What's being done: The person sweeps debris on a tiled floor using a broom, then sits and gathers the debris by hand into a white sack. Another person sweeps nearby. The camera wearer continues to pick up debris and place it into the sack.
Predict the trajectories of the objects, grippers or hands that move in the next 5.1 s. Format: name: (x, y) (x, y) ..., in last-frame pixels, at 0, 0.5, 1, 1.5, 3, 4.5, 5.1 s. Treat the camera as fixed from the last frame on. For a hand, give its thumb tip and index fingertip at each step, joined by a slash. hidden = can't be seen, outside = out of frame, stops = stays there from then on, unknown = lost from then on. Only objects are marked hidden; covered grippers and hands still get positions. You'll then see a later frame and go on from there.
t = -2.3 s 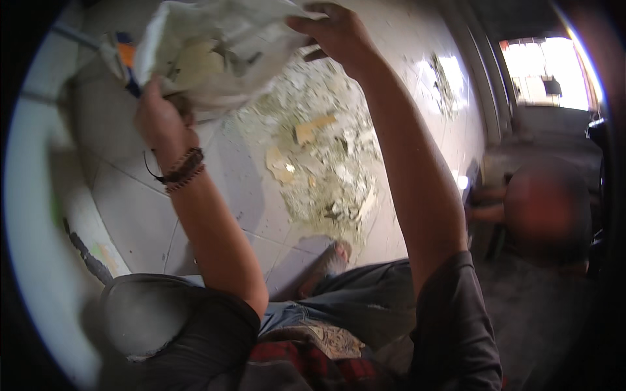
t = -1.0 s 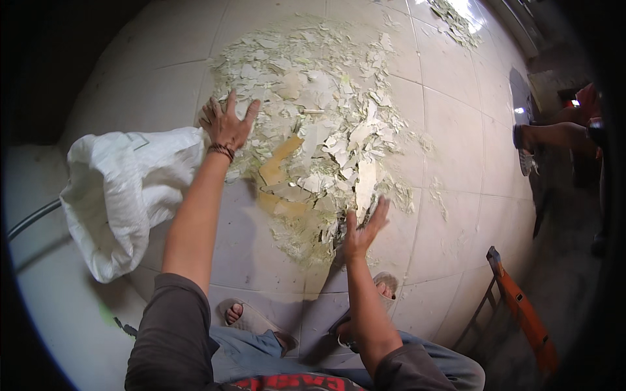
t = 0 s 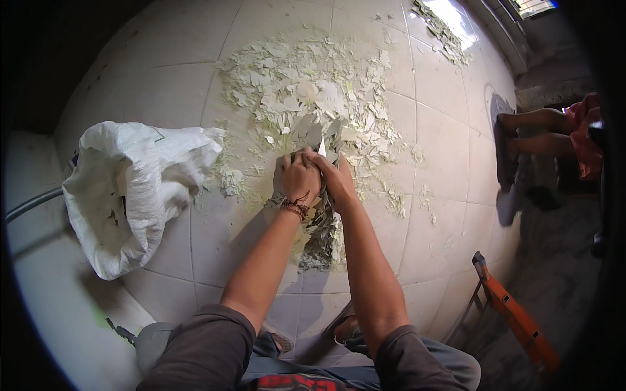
white woven sack: (135, 191) (135, 191) (135, 191) (135, 191) (135, 162) (133, 178) (133, 178)
pile of pale paint flakes: (318, 161) (307, 162) (323, 176) (363, 179) (251, 222) (313, 152) (317, 132)
left hand: (309, 153)/(307, 151) (272, 157)/(302, 150) (302, 152)/(313, 160) (210, 281)/(205, 259) (75, 192)/(71, 156) (253, 267)/(237, 222) (211, 194)/(174, 195)
right hand: (313, 157)/(335, 156) (297, 187)/(328, 154) (320, 182)/(325, 177) (371, 179)/(365, 166) (142, 158)/(144, 114) (295, 252)/(345, 232) (426, 229)/(441, 238)

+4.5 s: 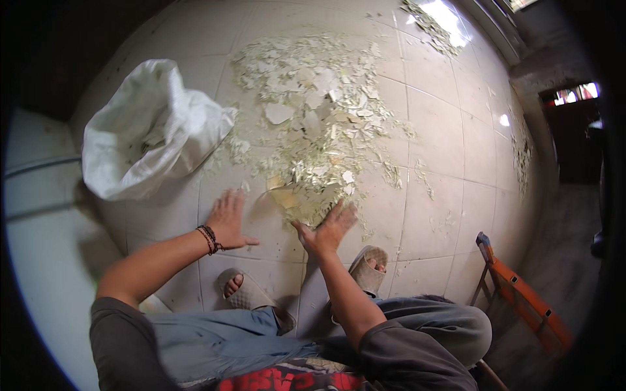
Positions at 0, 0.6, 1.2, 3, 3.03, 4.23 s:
pile of pale paint flakes: (313, 132) (317, 117) (303, 112) (313, 121) (312, 120) (341, 133)
left hand: (256, 234)/(242, 189) (219, 171)/(185, 172) (284, 147)/(243, 128) (300, 118)/(301, 110) (296, 117)/(299, 110) (358, 136)/(338, 113)
right hand: (297, 224)/(345, 202) (426, 207)/(443, 217) (369, 130)/(384, 120) (298, 124)/(327, 110) (297, 126)/(326, 110) (352, 146)/(343, 143)

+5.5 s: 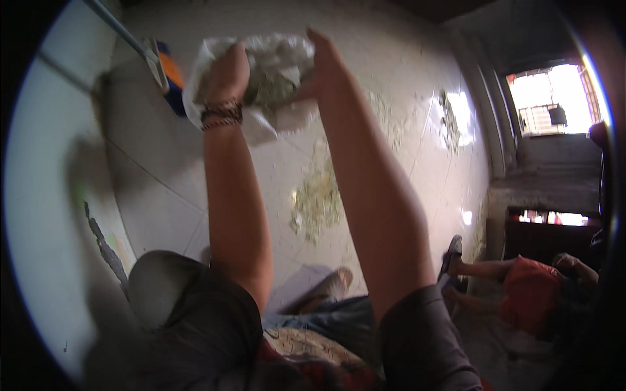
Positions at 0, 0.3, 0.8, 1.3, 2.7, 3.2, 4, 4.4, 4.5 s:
pile of pale paint flakes: (318, 186) (318, 186) (347, 145) (353, 129) (352, 125) (348, 143) (353, 146) stops
left hand: (247, 39)/(237, 52) (316, 42)/(310, 45) (285, 209)/(260, 189) (336, 162)/(318, 131) (343, 165)/(317, 140) (338, 164)/(315, 137) (336, 162)/(316, 133) (336, 162)/(324, 137) (336, 162)/(322, 137)
right hand: (303, 28)/(285, 53) (357, 132)/(368, 123) (305, 200)/(348, 197) (374, 188)/(395, 190) (326, 114)/(324, 105) (341, 107)/(340, 97) (398, 133)/(401, 131) (373, 150)/(380, 139) (372, 151)/(383, 142)

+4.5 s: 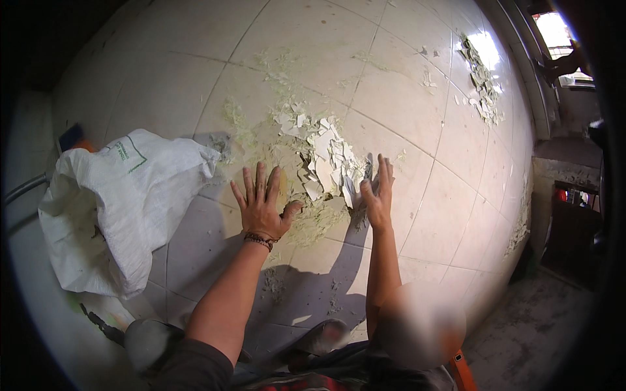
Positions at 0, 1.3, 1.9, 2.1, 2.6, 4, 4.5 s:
pile of pale paint flakes: (321, 166) (316, 153) (305, 156) (304, 155) (306, 166) (205, 108) (311, 212)
left hand: (299, 200)/(273, 167) (291, 214)/(280, 169) (292, 216)/(281, 180) (290, 215)/(279, 180) (268, 256)/(223, 209) (292, 247)/(260, 220) (308, 247)/(279, 222)
right hand: (350, 179)/(374, 149) (289, 212)/(304, 152) (292, 218)/(283, 166) (291, 214)/(283, 170) (287, 209)/(286, 173) (77, 267)/(89, 204) (105, 239)/(93, 199)

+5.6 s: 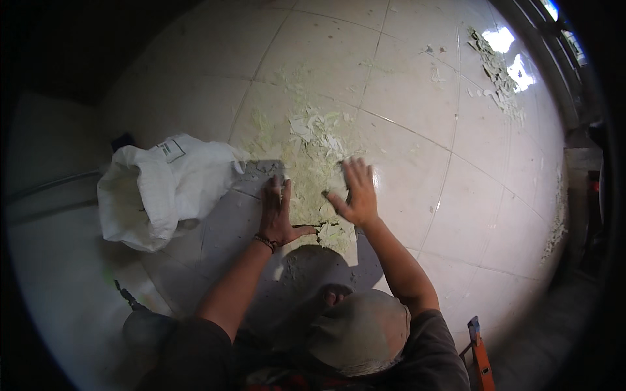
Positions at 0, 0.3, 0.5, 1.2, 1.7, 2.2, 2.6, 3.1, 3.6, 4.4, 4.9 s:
pile of pale paint flakes: (315, 176) (317, 186) (317, 183) (326, 190) (325, 197) (327, 190) (325, 187) (322, 203) (325, 198) (312, 198) (313, 205)
left hand: (311, 229)/(284, 182) (281, 181)/(252, 146) (288, 157)/(262, 125) (322, 201)/(310, 162) (321, 232)/(288, 188) (323, 210)/(321, 162) (329, 203)/(322, 174) (322, 247)/(302, 195) (327, 233)/(300, 187) (330, 224)/(300, 185) (325, 218)/(306, 193)
right hand: (333, 197)/(350, 164) (338, 255)/(357, 231) (329, 238)/(341, 211) (327, 241)/(341, 193) (301, 171)/(306, 141) (323, 244)/(351, 197) (320, 216)/(320, 169) (333, 225)/(300, 177) (350, 218)/(308, 182) (322, 222)/(296, 176) (325, 218)/(305, 182)

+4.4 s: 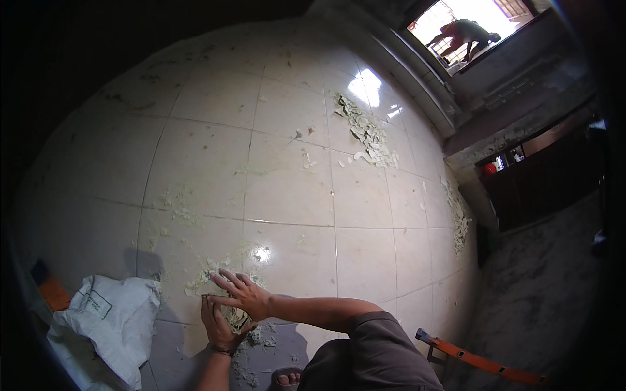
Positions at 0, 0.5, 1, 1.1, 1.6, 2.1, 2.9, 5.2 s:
white woven sack: (103, 327) (103, 327) (103, 327) (103, 327) (103, 327) (103, 327) (103, 327) (113, 336)
pile of pale paint flakes: (233, 311) (236, 313) (236, 306) (235, 301) (223, 306) (224, 313) (83, 347) (114, 334)
left hand: (255, 324)/(216, 300) (248, 319)/(223, 304) (239, 313)/(226, 301) (240, 312)/(227, 298) (240, 335)/(225, 311) (234, 350)/(213, 324) (65, 343)/(74, 329) (70, 320)/(59, 304)
right hand: (247, 324)/(211, 295) (248, 319)/(219, 296) (244, 314)/(225, 293) (241, 315)/(230, 293) (241, 335)/(228, 303) (235, 352)/(214, 326) (80, 365)/(78, 342) (127, 312)/(110, 289)

